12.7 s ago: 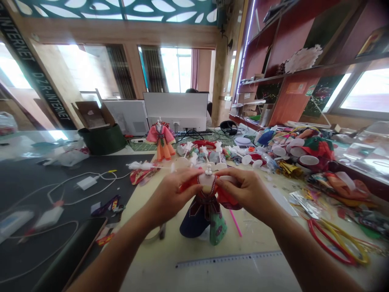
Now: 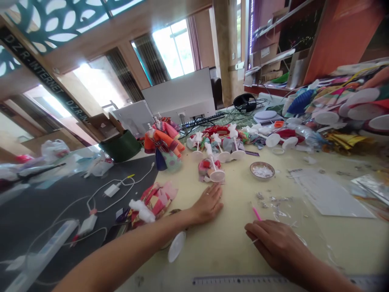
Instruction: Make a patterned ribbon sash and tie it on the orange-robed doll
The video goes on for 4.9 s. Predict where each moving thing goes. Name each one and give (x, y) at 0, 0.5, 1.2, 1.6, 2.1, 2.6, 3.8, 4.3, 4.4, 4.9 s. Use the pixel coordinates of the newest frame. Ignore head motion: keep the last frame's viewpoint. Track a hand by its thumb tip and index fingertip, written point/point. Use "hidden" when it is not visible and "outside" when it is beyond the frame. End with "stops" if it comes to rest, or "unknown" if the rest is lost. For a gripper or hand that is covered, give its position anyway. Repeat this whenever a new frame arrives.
white miniature dress form: (146, 215) (146, 215) (146, 215) (146, 215) (146, 215) (146, 215) (146, 215) (151, 216) (149, 208) (164, 192)
left hand: (224, 204)/(224, 189) (191, 170)/(193, 169) (196, 184)/(200, 177) (232, 216)/(241, 199) (241, 233)/(232, 204) (253, 229)/(244, 205) (167, 254)/(170, 252) (165, 254)/(171, 251) (161, 254)/(167, 251) (170, 212)/(178, 212)
right hand: (257, 233)/(248, 235) (258, 232)/(249, 235) (258, 231)/(249, 236) (260, 231)/(252, 233) (264, 230)/(257, 232) (266, 228)/(257, 228) (245, 239)/(245, 224) (163, 232)/(168, 225) (169, 226)/(175, 231) (178, 226)/(176, 224)

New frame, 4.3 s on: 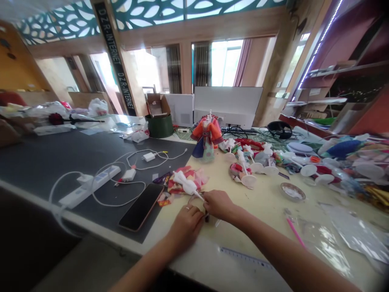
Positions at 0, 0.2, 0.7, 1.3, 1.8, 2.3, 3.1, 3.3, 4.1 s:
white miniature dress form: (190, 187) (194, 179) (222, 169) (216, 146) (218, 146) stops
roll of tape: (198, 205) (198, 205) (198, 205) (198, 205) (198, 205) (198, 205) (201, 206) (193, 209) (179, 212)
dark patterned ribbon: (212, 199) (212, 199) (212, 199) (212, 199) (212, 199) (212, 199) (212, 199) (212, 199) (192, 206)
left hand: (202, 218)/(206, 219) (201, 216)/(204, 216) (227, 185)/(227, 189) (219, 156)/(217, 154) unknown
right hand: (202, 202)/(205, 199) (211, 199)/(214, 204) (230, 198)/(224, 197) (245, 227)/(237, 225) (245, 225)/(238, 226) (246, 227)/(239, 229) (245, 232)/(237, 231) (245, 230)/(238, 229) (193, 209)/(193, 208)

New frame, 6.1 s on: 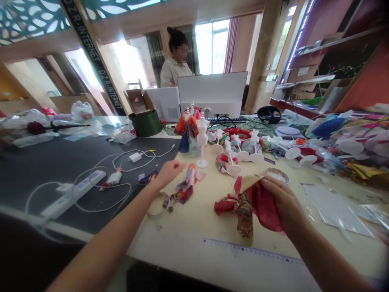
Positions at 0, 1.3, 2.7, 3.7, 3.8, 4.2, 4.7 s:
orange fabric piece with lilac band: (187, 183) (187, 183) (210, 189) (230, 183) (231, 183) (207, 178) (181, 160)
left hand: (185, 168)/(182, 172) (184, 174)/(182, 173) (218, 172)/(214, 181) (225, 168)/(226, 170) (225, 167)/(225, 169) (203, 159)/(203, 160) (179, 149)/(172, 142)

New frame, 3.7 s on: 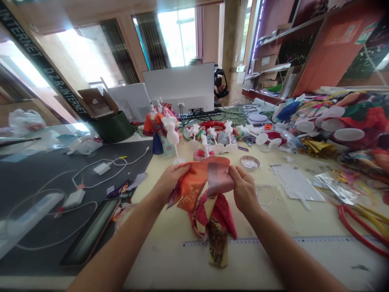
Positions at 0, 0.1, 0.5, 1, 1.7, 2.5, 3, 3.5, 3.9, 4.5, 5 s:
orange fabric piece with lilac band: (201, 182) (201, 181) (177, 181) (151, 165) (149, 180) stops
red and cream floral skirt panel: (216, 225) (216, 225) (216, 225) (216, 225) (215, 205) (203, 229) (204, 226) (209, 227) (220, 221) (203, 155) (204, 255)
red and cream floral skirt panel: (200, 216) (200, 216) (200, 216) (200, 216) (205, 193) (194, 195) (186, 197) stops
left hand: (193, 166)/(196, 168) (193, 166)/(194, 167) (170, 161)/(171, 161) (146, 153)/(138, 146) (200, 212)/(202, 205) (194, 202)/(197, 184) (175, 241)/(176, 223) (178, 251)/(180, 221) (174, 231)/(180, 232) (139, 148)/(148, 144) (150, 246)/(164, 241)
right hand: (231, 165)/(227, 174) (233, 164)/(230, 174) (223, 172)/(222, 169) (216, 178)/(216, 175) (217, 177)/(220, 183) (212, 180)/(209, 174) (228, 222)/(225, 216) (234, 214)/(238, 220) (246, 210)/(246, 204) (262, 145)/(260, 138) (240, 265)/(232, 241)

